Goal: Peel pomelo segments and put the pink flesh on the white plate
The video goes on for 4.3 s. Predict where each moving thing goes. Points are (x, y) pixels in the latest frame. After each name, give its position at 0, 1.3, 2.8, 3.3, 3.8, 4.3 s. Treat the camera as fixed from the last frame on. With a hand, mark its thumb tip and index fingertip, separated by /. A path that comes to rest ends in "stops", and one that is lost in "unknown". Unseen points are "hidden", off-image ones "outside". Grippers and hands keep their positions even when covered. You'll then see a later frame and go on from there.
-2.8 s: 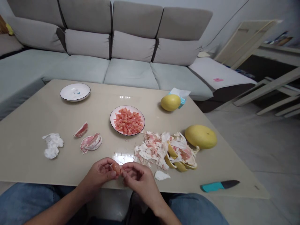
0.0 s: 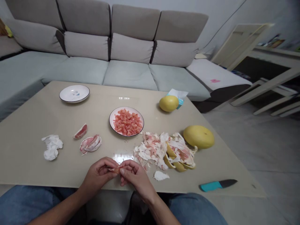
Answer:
small pink pomelo segment: (117, 169) (116, 166) (105, 155) (116, 167) (117, 170) (116, 169)
left hand: (117, 173)/(115, 169) (116, 168)/(116, 167) (103, 153)/(105, 153) (116, 167)/(117, 163) (118, 170)/(120, 160) (119, 173)/(121, 164)
right hand: (121, 169)/(120, 168) (127, 162)/(123, 158) (126, 106)/(125, 106) (119, 165)/(116, 164) (119, 169)/(117, 172) (120, 173)/(118, 174)

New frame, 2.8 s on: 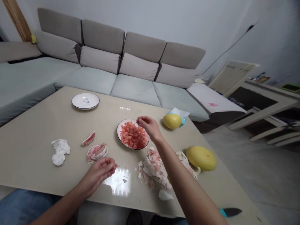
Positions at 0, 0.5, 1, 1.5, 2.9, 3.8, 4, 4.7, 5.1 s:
small pink pomelo segment: (115, 166) (126, 180) (126, 183) (124, 182) (123, 182) (126, 181) (125, 179) (124, 177) (122, 179)
left hand: (114, 164)/(114, 163) (127, 180)/(127, 176) (128, 184)/(129, 173) (128, 187)/(130, 177) (124, 186)/(128, 180) (127, 182)/(127, 175) (127, 182)/(127, 175) (126, 178)/(125, 172) (123, 180)/(125, 181)
right hand: (138, 120)/(136, 120) (129, 178)/(125, 177) (128, 183)/(126, 185) (128, 187)/(127, 188) (129, 177)/(127, 184) (129, 176)/(126, 182) (128, 177)/(126, 182) (124, 184)/(123, 185) (127, 184)/(125, 185)

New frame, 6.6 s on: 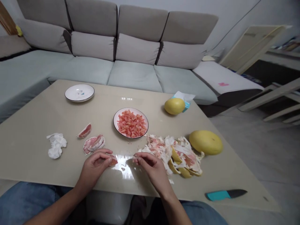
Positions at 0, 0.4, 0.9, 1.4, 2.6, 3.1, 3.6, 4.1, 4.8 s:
small pink pomelo segment: (114, 161) (115, 164) (116, 166) (116, 168) (119, 171) (119, 174) (118, 176) (117, 177) (119, 173)
left hand: (112, 158)/(113, 160) (114, 158)/(113, 161) (115, 160)/(115, 161) (116, 161)/(117, 164) (120, 175)/(121, 170) (120, 177)/(121, 175) (118, 179)/(120, 178) (122, 181)/(120, 180) (122, 178)/(118, 173)
right hand: (137, 156)/(135, 156) (146, 154)/(145, 155) (138, 155)/(134, 149) (153, 152)/(151, 150) (123, 175)/(120, 169) (122, 178)/(120, 170) (126, 179)/(120, 177) (133, 174)/(130, 178) (142, 162)/(140, 163)

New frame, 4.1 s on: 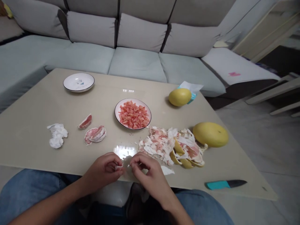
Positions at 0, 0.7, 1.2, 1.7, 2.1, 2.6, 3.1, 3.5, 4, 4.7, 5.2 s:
small pink pomelo segment: (119, 167) (121, 163) (121, 165) (122, 165) (120, 163) (120, 162) (118, 161) (118, 162) (114, 157) (110, 152) (113, 152)
left hand: (124, 171)/(122, 169) (124, 168)/(120, 163) (123, 170)/(122, 167) (122, 169)/(120, 166) (121, 166)/(120, 162) (121, 166)/(119, 162) (117, 161)/(116, 161) (118, 160)/(120, 155) (116, 151)/(117, 151) (111, 147)/(113, 145) (112, 151)/(113, 145)
right hand: (135, 164)/(132, 168) (145, 153)/(142, 154) (123, 168)/(121, 165) (123, 165)/(123, 167) (129, 159)/(127, 159) (126, 162)/(126, 158) (129, 162)/(128, 157) (131, 160)/(128, 152) (138, 144)/(138, 137) (150, 121)/(146, 115) (147, 130)/(142, 119)

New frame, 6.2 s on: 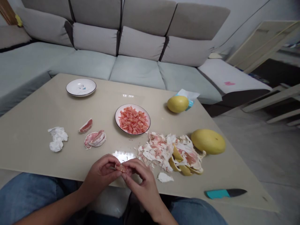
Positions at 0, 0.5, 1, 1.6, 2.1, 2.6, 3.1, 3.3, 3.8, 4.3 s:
small pink pomelo segment: (122, 168) (120, 171) (121, 169) (119, 173) (124, 172) (124, 170) (122, 169) (121, 167) (118, 165) (114, 164)
left hand: (121, 172)/(120, 166) (118, 166)/(119, 169) (119, 170)/(119, 167) (118, 174)/(120, 177) (119, 172)/(119, 172) (119, 172)/(118, 171) (119, 168)/(117, 166) (119, 167)/(117, 165) (117, 164)/(118, 161) (119, 163)/(119, 161)
right hand: (124, 174)/(122, 166) (123, 172)/(122, 170) (124, 172)/(124, 167) (123, 176)/(120, 174) (128, 167)/(127, 167) (129, 166)/(127, 164) (129, 168)/(127, 167) (129, 168)/(127, 167) (130, 168)/(128, 167) (133, 150)/(133, 149)

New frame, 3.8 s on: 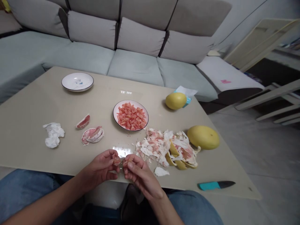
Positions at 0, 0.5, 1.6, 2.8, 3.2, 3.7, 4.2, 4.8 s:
small pink pomelo segment: (117, 161) (113, 160) (119, 161) (118, 162) (121, 166) (120, 169) (123, 160) (119, 162)
left hand: (115, 160)/(117, 157) (117, 159)/(117, 156) (121, 166)/(121, 157) (116, 164)/(119, 159) (116, 168)/(119, 170) (115, 164)/(115, 169) (113, 155)/(115, 154) (109, 156)/(114, 155)
right hand: (129, 164)/(126, 162) (132, 146)/(131, 145) (123, 163)/(120, 163) (123, 165)/(118, 165) (122, 169)/(120, 177) (121, 172)/(120, 184) (127, 157)/(126, 160) (122, 159)/(121, 163)

